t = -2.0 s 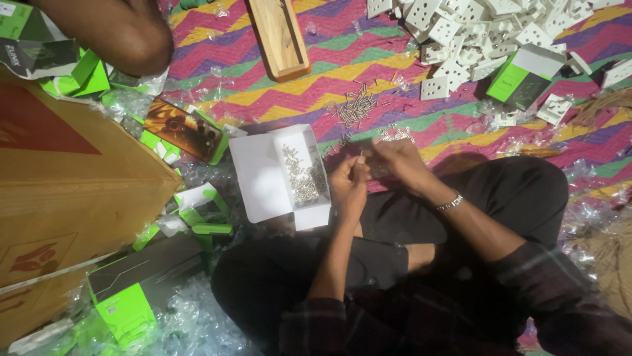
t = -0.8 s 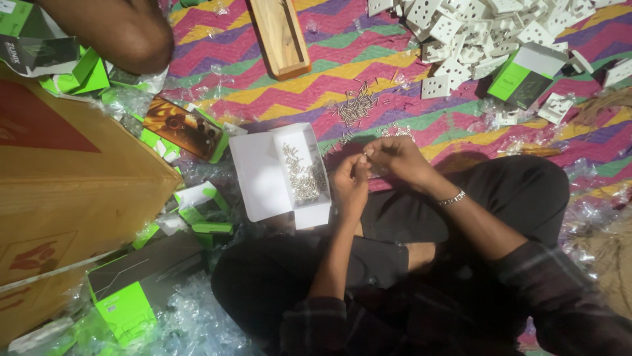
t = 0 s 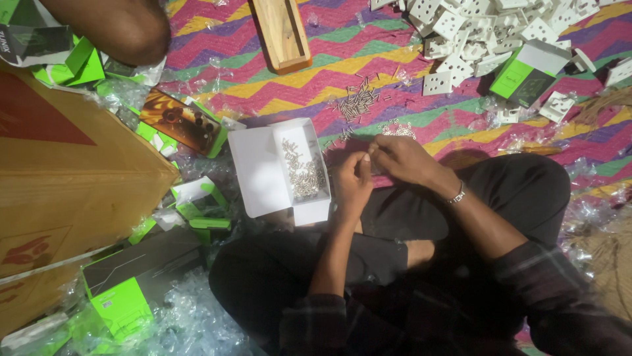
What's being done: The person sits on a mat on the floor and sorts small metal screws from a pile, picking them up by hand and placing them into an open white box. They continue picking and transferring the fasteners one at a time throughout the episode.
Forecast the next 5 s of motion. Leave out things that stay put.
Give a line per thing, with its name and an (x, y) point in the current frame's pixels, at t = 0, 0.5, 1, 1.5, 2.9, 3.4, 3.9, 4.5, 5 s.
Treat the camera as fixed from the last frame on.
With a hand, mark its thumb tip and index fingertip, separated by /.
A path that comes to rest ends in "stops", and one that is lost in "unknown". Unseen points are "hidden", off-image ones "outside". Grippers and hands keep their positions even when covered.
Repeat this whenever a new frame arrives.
left hand: (368, 156)/(369, 153) (370, 156)/(371, 154) (371, 158)/(371, 156) (374, 165)/(372, 162) (384, 168)/(385, 159) unknown
right hand: (374, 153)/(376, 152) (375, 156)/(373, 152) (372, 156)/(376, 157) (371, 151)/(379, 164) (513, 117)/(521, 128) (587, 106)/(588, 104) (356, 149)/(357, 132) (350, 147)/(347, 142) (356, 143)/(358, 141)

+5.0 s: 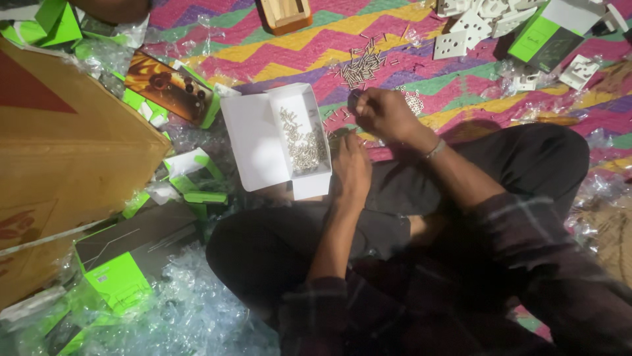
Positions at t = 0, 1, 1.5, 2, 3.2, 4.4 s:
left hand: (362, 144)/(356, 132) (369, 136)/(367, 133) (367, 138)/(365, 135) (368, 135)/(367, 134) (338, 141)/(338, 146) (325, 137)/(324, 137)
right hand: (359, 113)/(361, 111) (378, 137)/(365, 130) (372, 142)/(365, 134) (385, 137)/(377, 125) (339, 142)/(341, 141) (332, 147)/(327, 136)

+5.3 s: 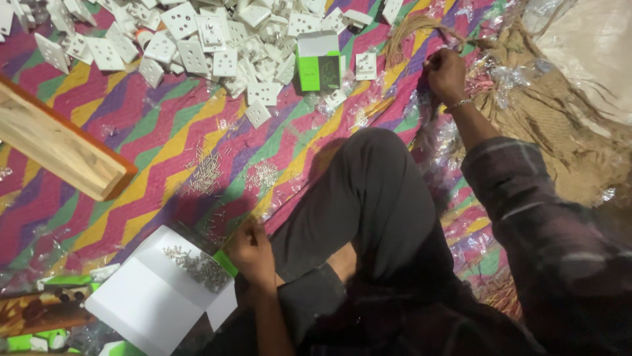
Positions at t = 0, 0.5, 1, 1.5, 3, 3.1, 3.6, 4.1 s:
left hand: (258, 220)/(254, 221) (282, 201)/(276, 204) (283, 181)/(281, 177) (272, 192)/(269, 187) (260, 194)/(268, 200) (258, 199)/(260, 197) (254, 200)/(270, 206) (264, 196)/(272, 201)
right hand: (417, 53)/(424, 52) (366, 37)/(365, 37) (309, 132)/(305, 124) (280, 181)/(270, 174) (272, 193)/(282, 196) (272, 192)/(279, 196) (282, 189)/(281, 184) (283, 198)/(280, 194)

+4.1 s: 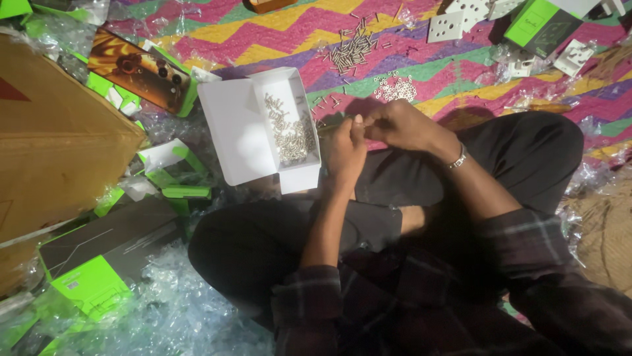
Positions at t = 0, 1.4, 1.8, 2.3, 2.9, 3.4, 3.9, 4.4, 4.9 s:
left hand: (360, 117)/(358, 128) (345, 141)/(348, 128) (347, 140)/(344, 129) (348, 147)/(344, 127) (351, 130)/(351, 122) (349, 123)/(347, 121) stops
right hand: (372, 131)/(370, 127) (363, 137)/(361, 124) (361, 136)/(358, 121) (358, 137)/(356, 127) (357, 126)/(358, 117) (357, 130)/(356, 121) (359, 130)/(352, 118) (364, 122)/(358, 115) (358, 125)/(357, 127)

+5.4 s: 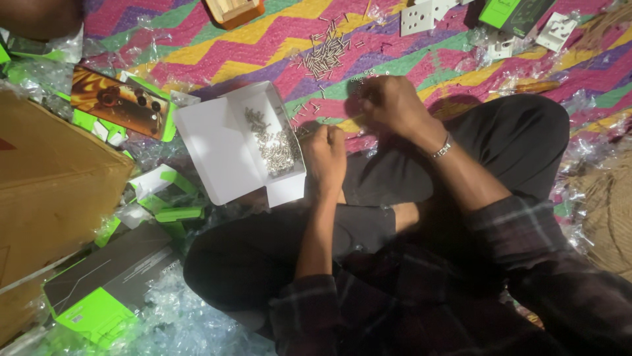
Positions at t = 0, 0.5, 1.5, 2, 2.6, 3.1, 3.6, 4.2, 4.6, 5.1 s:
left hand: (334, 126)/(335, 135) (340, 124)/(342, 129) (327, 122)/(317, 106) (327, 121)/(324, 116) (325, 127)/(320, 113) (326, 133)/(324, 113) (328, 130)/(332, 114) (333, 132)/(332, 119) (332, 133)/(331, 118) (327, 128)/(326, 115)
right hand: (361, 106)/(361, 98) (351, 134)/(349, 128) (343, 134)/(341, 122) (345, 135)/(342, 122) (344, 140)/(342, 130) (343, 140)/(340, 128) (343, 141)/(340, 129) (346, 142)/(346, 131) (346, 142)/(343, 132) (342, 142)/(339, 130)

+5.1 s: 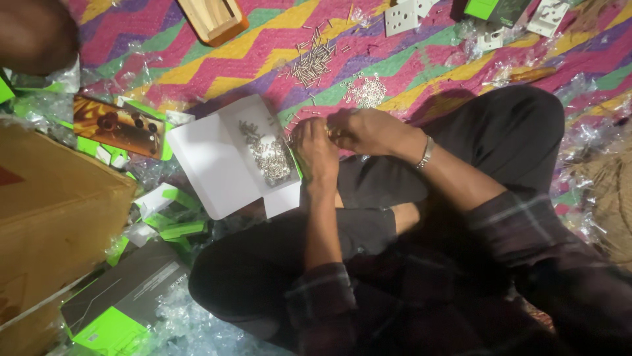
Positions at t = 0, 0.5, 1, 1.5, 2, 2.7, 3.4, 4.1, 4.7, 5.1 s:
small screwdriver with orange-brown handle: hidden hidden hidden hidden hidden hidden (566, 267) (566, 267) (564, 267) (491, 288)
left hand: (324, 131)/(323, 119) (317, 133)/(317, 120) (311, 132)/(309, 117) (314, 131)/(315, 135) (315, 140)/(316, 138) (300, 132)/(290, 123) (250, 128)/(246, 121) (295, 39)/(288, 41) (256, 104)/(245, 113) (257, 122)/(259, 126)
right hand: (339, 145)/(335, 133) (333, 121)/(335, 118) (327, 133)/(333, 127) (325, 132)/(327, 124) (328, 133)/(329, 125) (304, 142)/(283, 121) (437, 179)/(432, 178) (402, 287)/(398, 285) (503, 277)/(518, 275) (443, 295)/(449, 294)

